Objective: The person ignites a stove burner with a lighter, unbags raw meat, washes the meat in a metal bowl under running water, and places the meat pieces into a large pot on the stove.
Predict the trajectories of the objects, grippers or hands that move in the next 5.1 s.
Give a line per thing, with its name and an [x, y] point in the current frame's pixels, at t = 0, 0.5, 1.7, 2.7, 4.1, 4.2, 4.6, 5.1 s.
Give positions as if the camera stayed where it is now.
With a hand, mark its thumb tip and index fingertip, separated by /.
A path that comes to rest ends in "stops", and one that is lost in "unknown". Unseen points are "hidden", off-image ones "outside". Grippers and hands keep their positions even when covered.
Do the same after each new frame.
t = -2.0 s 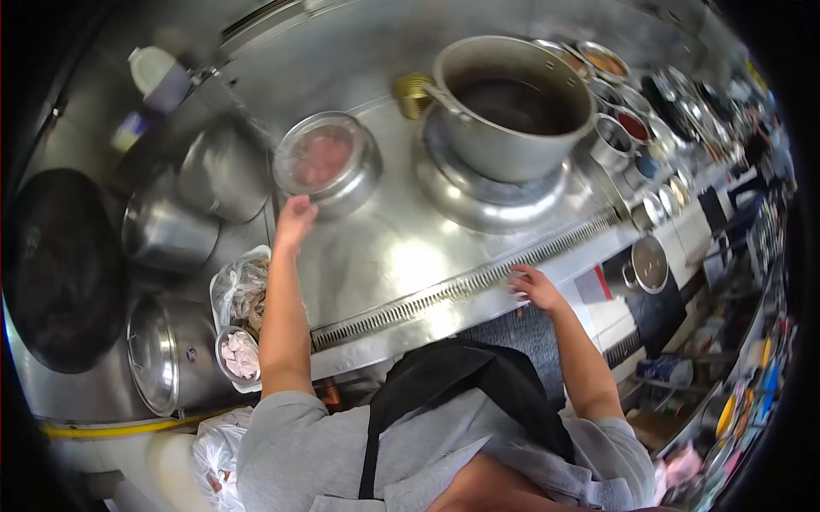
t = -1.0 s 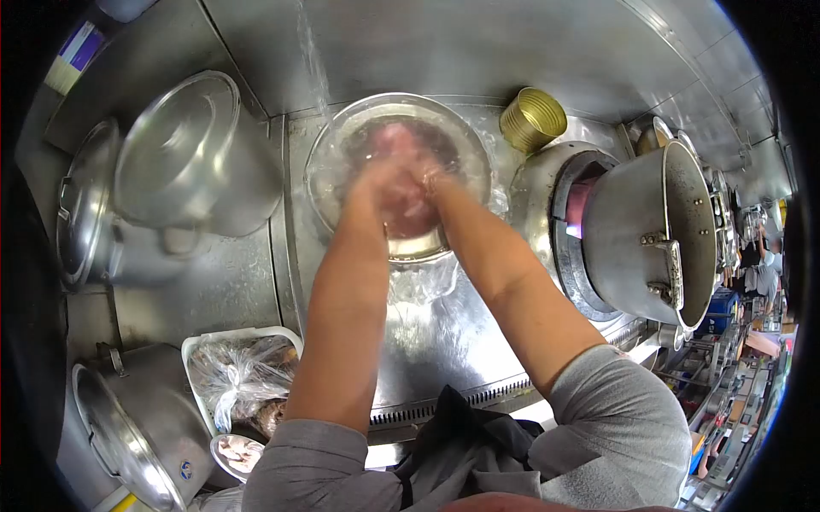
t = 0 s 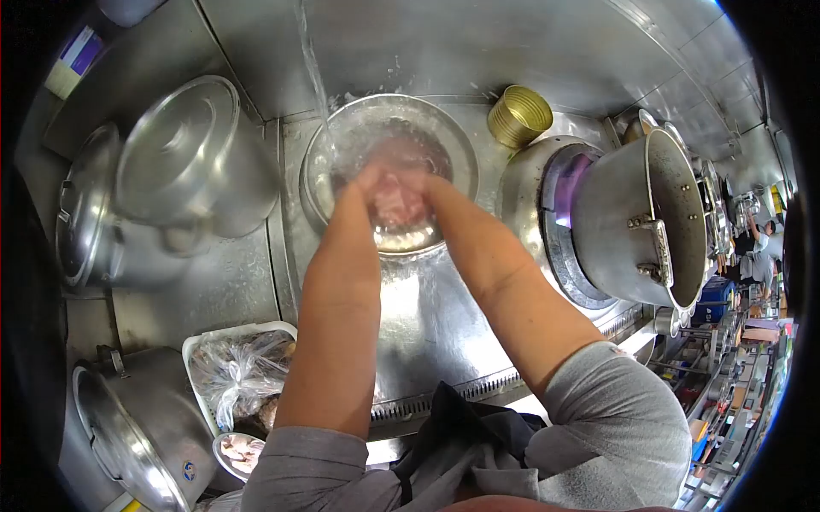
large handful of raw meat pieces: [397, 189] [404, 160] [680, 207] hidden hidden [645, 236] [645, 236] hidden
small handful of raw meat pieces: hidden hidden hidden hidden [389, 182] [397, 177] [727, 201] [664, 243]
left hand: [384, 162]/[397, 173] [399, 123]/[391, 126] [705, 203]/[702, 206] [449, 140]/[440, 129] [390, 152]/[383, 150] [400, 144]/[390, 144] [727, 193]/[717, 175] [718, 226]/[714, 188]
right hand: [382, 164]/[379, 174] [404, 135]/[394, 128] [697, 217]/[692, 225] [485, 139]/[483, 115] [393, 159]/[392, 152] [396, 153]/[395, 146] [724, 215]/[725, 186] [703, 235]/[700, 220]

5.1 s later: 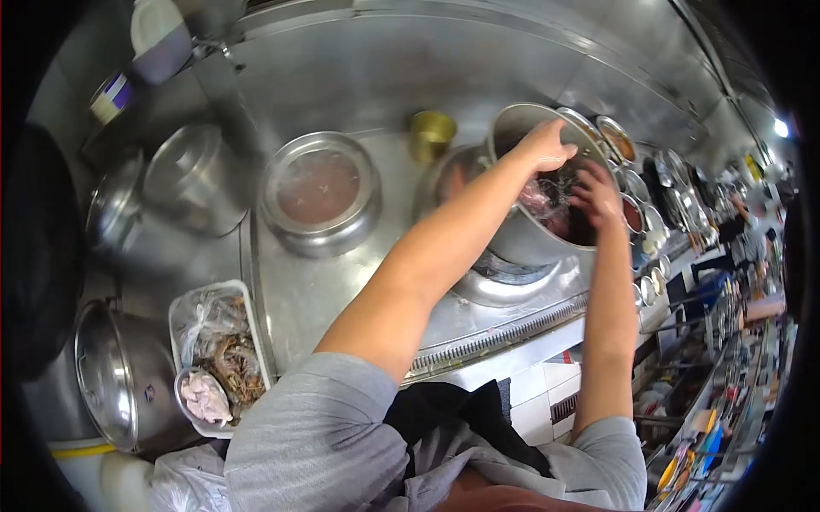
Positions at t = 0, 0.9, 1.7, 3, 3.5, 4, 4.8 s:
clear plastic bag of chopped meat: outside outside outside outside [588, 491] [586, 474] [631, 478]
large clump of chopped raw meat: hidden hidden outside outside [588, 494] [583, 476] [627, 485]
left hand: [574, 150]/[564, 120] [345, 191]/[338, 187] [320, 194]/[320, 194] [568, 123]/[562, 114] [614, 454]/[611, 442] [610, 445]/[607, 433] [623, 416]/[622, 390]
right hand: [581, 173]/[583, 164] [640, 425]/[631, 429] [554, 494]/[549, 493] outside outside outside [590, 483]/[595, 475]

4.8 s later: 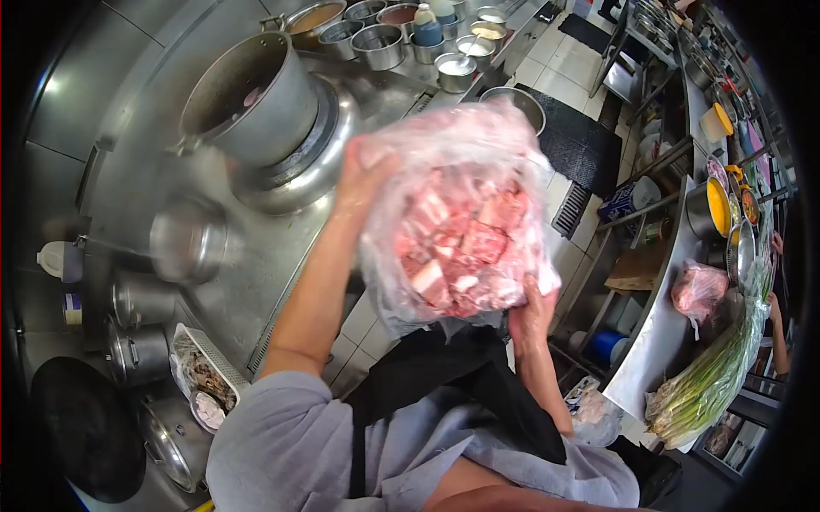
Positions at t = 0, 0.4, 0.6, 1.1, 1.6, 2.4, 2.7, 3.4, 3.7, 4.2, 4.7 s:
clear plastic bag of chopped meat: [459, 220] [357, 228] [363, 228] [339, 217] [337, 224] [242, 281] [204, 296] [218, 296] [212, 291] [193, 290] [179, 284]
large clump of chopped raw meat: [461, 238] [358, 239] [365, 238] [336, 229] [332, 236] [241, 282] [201, 297] [216, 301] [213, 299] [196, 292] [184, 279]
left hand: [394, 159]/[369, 140] [328, 201]/[308, 197] [330, 200]/[310, 197] [305, 266]/[297, 268] [302, 268]/[295, 280] [223, 271]/[223, 270] [194, 281]/[194, 278] [222, 326]/[228, 327] [224, 317]/[229, 311] [222, 315]/[218, 304] [204, 299]/[199, 283]
right hand: [524, 273]/[538, 256] [420, 247]/[424, 238] [432, 249]/[432, 242] [387, 234]/[389, 226] [369, 179]/[381, 182] [276, 263]/[281, 261] [237, 293]/[241, 291] [224, 286]/[221, 284] [228, 289]/[224, 278] [220, 314]/[206, 310] [201, 300]/[192, 293]

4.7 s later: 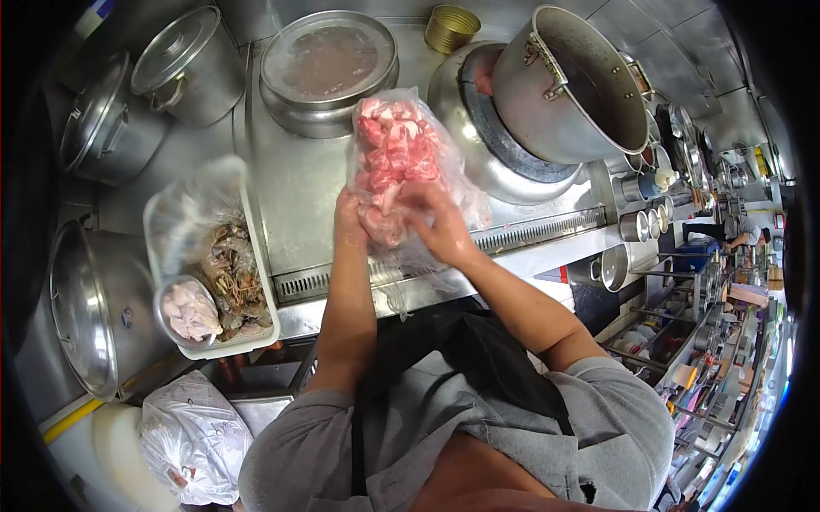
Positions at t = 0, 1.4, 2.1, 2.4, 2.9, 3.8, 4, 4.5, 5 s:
clear plastic bag of chopped meat: [410, 173] [426, 196] [437, 188] [438, 177] [406, 199] [406, 199] [406, 199] [406, 199] [415, 186]
large clump of chopped raw meat: [395, 160] [383, 192] [366, 183] [343, 195] [362, 144] [330, 68] stops
left hand: [366, 194]/[373, 166] [368, 191]/[366, 178] [390, 195]/[355, 190] [349, 201]/[331, 187] [339, 149]/[330, 136] [303, 199]/[292, 188] [314, 244]/[295, 229] [322, 230]/[316, 214] [308, 206]/[315, 178]
right hand: [409, 219]/[403, 197] [427, 173]/[410, 140] [396, 222]/[403, 181] [436, 198]/[431, 173] [425, 156]/[416, 140] [442, 191]/[434, 181] [450, 203]/[444, 192] [356, 282]/[344, 282] [364, 247]/[358, 234]

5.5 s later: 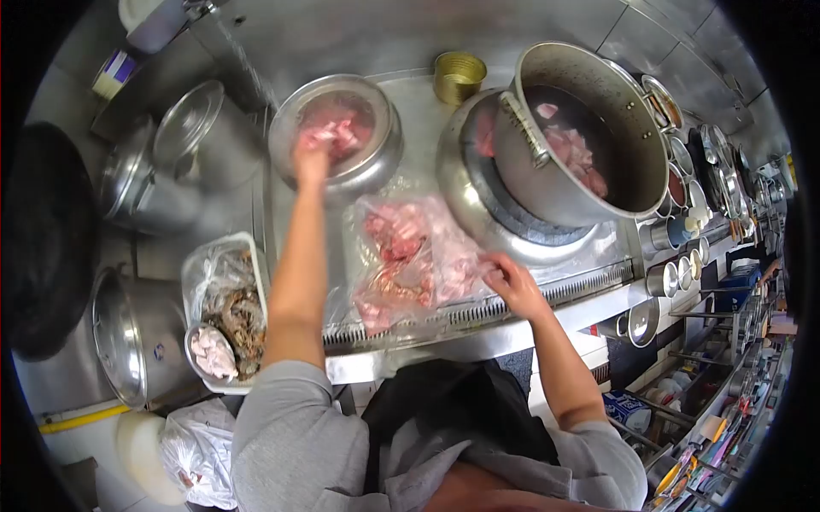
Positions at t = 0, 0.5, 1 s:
left hand: [333, 142]/[326, 135] [356, 116]/[346, 119] [351, 116]/[352, 111]
right hand: [486, 279]/[483, 260] [533, 330]/[529, 321] [517, 349]/[515, 342]

